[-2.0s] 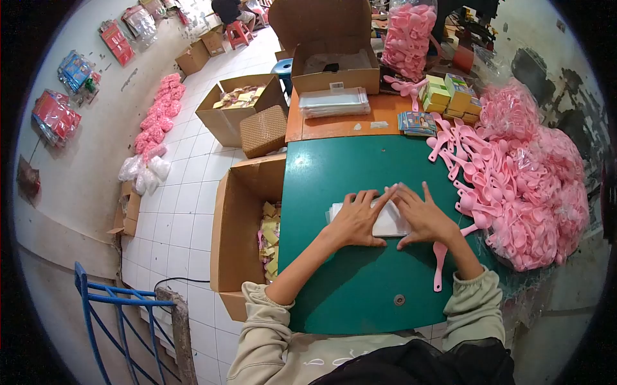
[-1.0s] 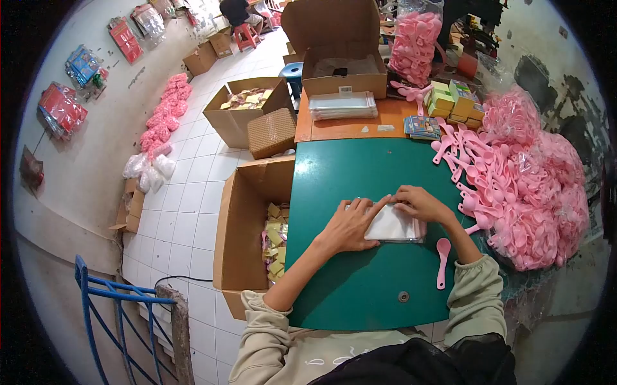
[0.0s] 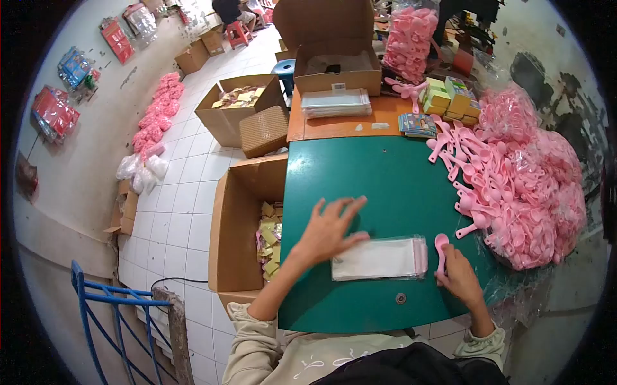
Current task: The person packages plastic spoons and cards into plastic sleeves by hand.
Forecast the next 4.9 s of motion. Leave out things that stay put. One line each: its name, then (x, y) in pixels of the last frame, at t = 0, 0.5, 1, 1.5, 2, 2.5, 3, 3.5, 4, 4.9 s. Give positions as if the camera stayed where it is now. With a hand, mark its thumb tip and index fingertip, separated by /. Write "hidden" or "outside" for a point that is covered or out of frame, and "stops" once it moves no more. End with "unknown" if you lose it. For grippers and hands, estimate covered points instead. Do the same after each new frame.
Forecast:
thin bunch of clear plastic sleeves: hidden hidden (327, 96) (328, 97) (327, 94) (328, 95) (327, 83) (394, 122) (376, 255) hidden
left hand: (365, 238)/(361, 199) (273, 162)/(273, 161) (281, 154)/(276, 152) (284, 154)/(281, 152) (284, 154)/(282, 152) (284, 154)/(282, 152) (284, 152)/(282, 150) (266, 137)/(269, 135) (374, 257)/(377, 228) (400, 231)/(401, 223)
right hand: (439, 275)/(447, 248) (483, 176)/(488, 160) (331, 108)/(331, 97) (331, 94)/(332, 91) (333, 93)/(340, 95) (333, 95)/(338, 95) (336, 85)/(335, 80) (407, 110)/(406, 109) (397, 276)/(404, 258) (462, 173)/(461, 156)

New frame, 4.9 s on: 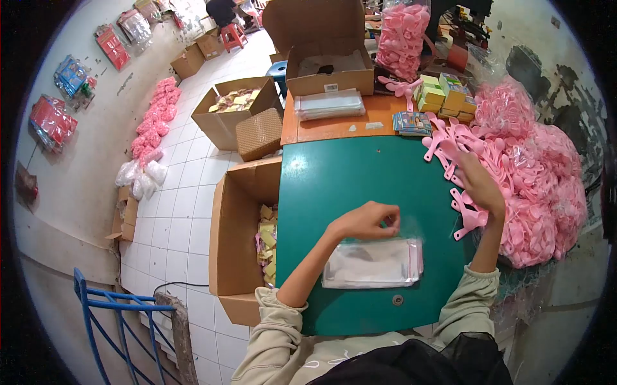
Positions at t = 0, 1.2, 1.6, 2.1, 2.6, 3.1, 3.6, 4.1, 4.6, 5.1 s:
clear plastic sleeve: (381, 250) (383, 186) (382, 195) (325, 164) (321, 160) (347, 174) (367, 181) (368, 197) (384, 178) (355, 181)
pink plastic spoon: hidden (399, 176) (394, 182) (333, 166) (317, 177) (342, 189) (353, 193) (363, 209) (376, 190) hidden
picture card with yellow back: hidden hidden hidden hidden (416, 121) (399, 151) (391, 172) (375, 195) (375, 173) (355, 170)
left hand: (394, 233)/(395, 225) (376, 182)/(376, 166) (377, 185)/(381, 187) (319, 152)/(336, 156) (301, 148)/(315, 148) (347, 163)/(357, 165) (356, 172)/(362, 173) (368, 191)/(364, 168) (349, 179)/(348, 148) (346, 197)/(343, 183)
right hand: (458, 171)/(456, 154) (416, 167)/(416, 150) (408, 171)/(412, 153) (494, 141)/(492, 142) (425, 118)/(432, 120) (417, 149)/(414, 141) (414, 164)/(409, 156) (387, 197)/(388, 190) (396, 179)/(405, 177) (368, 210)/(364, 197)

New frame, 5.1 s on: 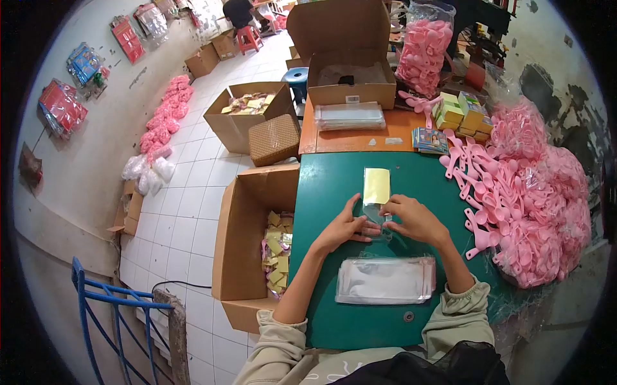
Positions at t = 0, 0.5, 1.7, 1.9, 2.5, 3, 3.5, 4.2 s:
clear plastic sleeve: (376, 197) (376, 198) (380, 205) (383, 203) (380, 197) (375, 197) (347, 182) (347, 182)
pink plastic spoon: hidden hidden (389, 211) (392, 210) (390, 214) (384, 214) (361, 200) (361, 200)
picture card with yellow back: (377, 186) (377, 187) (378, 191) (380, 190) (378, 193) (373, 192) (346, 178) (346, 178)
left hand: (365, 213)/(362, 198) (363, 214)/(359, 195) (366, 217)/(375, 213) (372, 222)/(375, 215) (373, 217)/(368, 212) (368, 217)/(364, 200) (389, 250)/(386, 235) (392, 230)/(390, 222)
right hand: (387, 227)/(384, 214) (372, 236)/(375, 228) (395, 219)/(399, 212) (397, 219)/(400, 213) (396, 210)/(399, 207) (412, 194)/(414, 177) (471, 170)/(470, 165) (450, 189)/(449, 186)

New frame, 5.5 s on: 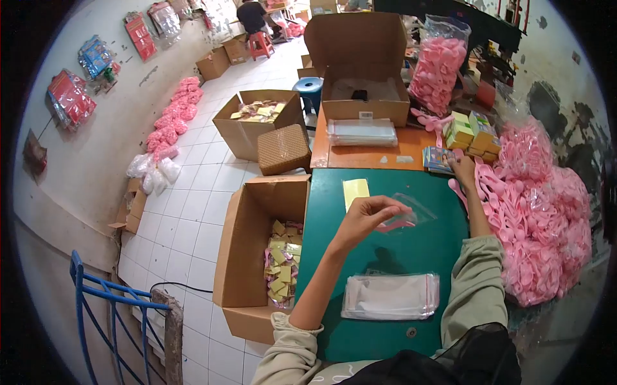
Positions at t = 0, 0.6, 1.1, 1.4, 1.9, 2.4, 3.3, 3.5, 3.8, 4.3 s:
clear plastic sleeve: (405, 212) (398, 220) (408, 229) (401, 249) (414, 229) (422, 203) (399, 212) stops
pink plastic spoon: (395, 222) (390, 235) (396, 238) (394, 259) (406, 235) (419, 202) hidden hidden hidden hidden
picture card with yellow back: (441, 157) (433, 201) (432, 222) (409, 242) (410, 223) (416, 195) (400, 203) stops
left hand: (397, 207)/(404, 209) (400, 210)/(404, 211) (407, 222)/(408, 223) (420, 234)/(419, 209) (394, 239)/(397, 210) (392, 214)/(382, 190) (384, 228)/(379, 205) (388, 232)/(377, 200) (392, 231)/(370, 193) (386, 223)/(369, 196)
right hand: (450, 160)/(455, 162) (458, 202)/(456, 189) (454, 222)/(448, 211) (429, 239)/(427, 231) (436, 232)/(438, 226) (430, 204)/(437, 203) (397, 245)/(398, 236) stops

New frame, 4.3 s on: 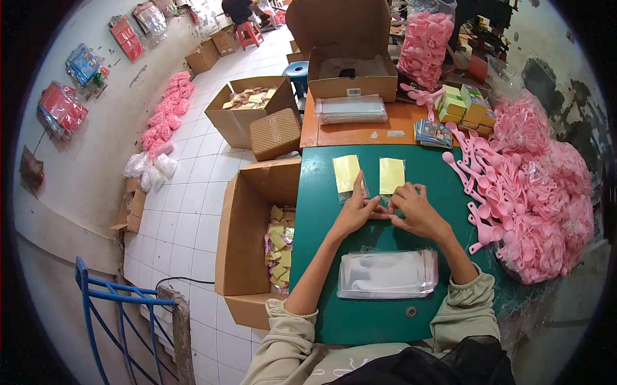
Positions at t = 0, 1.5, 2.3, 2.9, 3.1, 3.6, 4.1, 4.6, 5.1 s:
clear plastic sleeve: (348, 178) (348, 178) (348, 178) (348, 178) (348, 178) (348, 178) (349, 177) (284, 184) hidden
picture card with yellow back: (347, 173) (347, 173) (347, 173) (347, 173) (347, 173) (347, 173) (348, 172) (283, 180) hidden
clear plastic sleeve: (391, 186) (389, 193) (394, 193) (396, 185) (395, 186) (394, 187) (395, 185) (317, 172) hidden
pink plastic spoon: hidden (392, 207) (402, 199) (404, 204) (404, 204) (403, 205) hidden hidden hidden
picture card with yellow back: (391, 176) (389, 184) (395, 179) (395, 181) (395, 181) (393, 183) (394, 180) (313, 165) hidden
left hand: (378, 197)/(360, 171) (374, 204)/(380, 194) (379, 208)/(385, 199) (384, 205)/(379, 203) (384, 202)/(379, 197) (383, 207)/(383, 193) (384, 203)/(385, 185) (328, 192)/(317, 173) (389, 229)/(380, 219)
right hand: (393, 220)/(394, 211) (520, 198)/(517, 184) (404, 207)/(409, 201) (408, 198)/(411, 198) (408, 198)/(413, 194) (409, 200)/(412, 190) (406, 201)/(411, 187) (451, 182)/(456, 172) (464, 179)/(468, 173)

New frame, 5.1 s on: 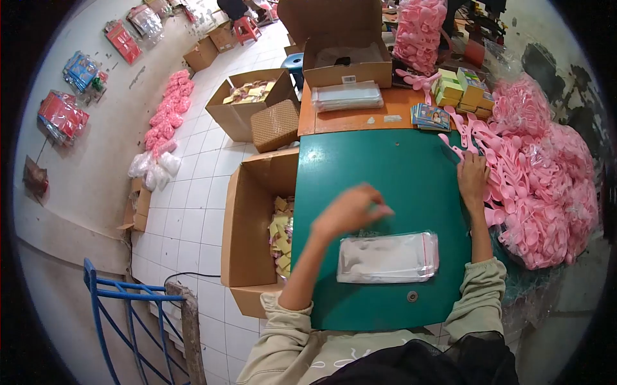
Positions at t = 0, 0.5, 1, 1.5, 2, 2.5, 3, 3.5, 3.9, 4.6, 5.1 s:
clear plastic sleeve: hidden (389, 241) (391, 211) (393, 203) (377, 187) (366, 168) (371, 179) (370, 182) (376, 193) (389, 196) (402, 180)
pink plastic spoon: hidden (443, 160) (432, 171) (404, 195) (369, 203) (355, 192) (362, 200) (362, 203) (366, 207) (384, 208) (394, 190)
picture card with yellow back: hidden hidden hidden hidden hidden (436, 116) (411, 163) (409, 163) (409, 172) (391, 190) (398, 174)
left hand: (385, 211)/(377, 203) (404, 226)/(404, 218) (399, 198)/(397, 187) (397, 184)/(402, 173) (378, 174)/(392, 178) (354, 158)/(368, 162) (370, 170)/(381, 174) (371, 173)/(381, 176) (379, 179)/(387, 185) (378, 197)/(373, 174) (365, 189)/(366, 179)
right hand: (462, 161)/(466, 155) (465, 150)/(465, 145) (459, 157)/(460, 150) (427, 175)/(431, 167) (420, 190)/(397, 182) (454, 123)/(457, 120) (436, 160)/(431, 156) (435, 161)/(430, 157) (434, 169)/(431, 167) (414, 192)/(414, 181) (414, 179)/(419, 176)

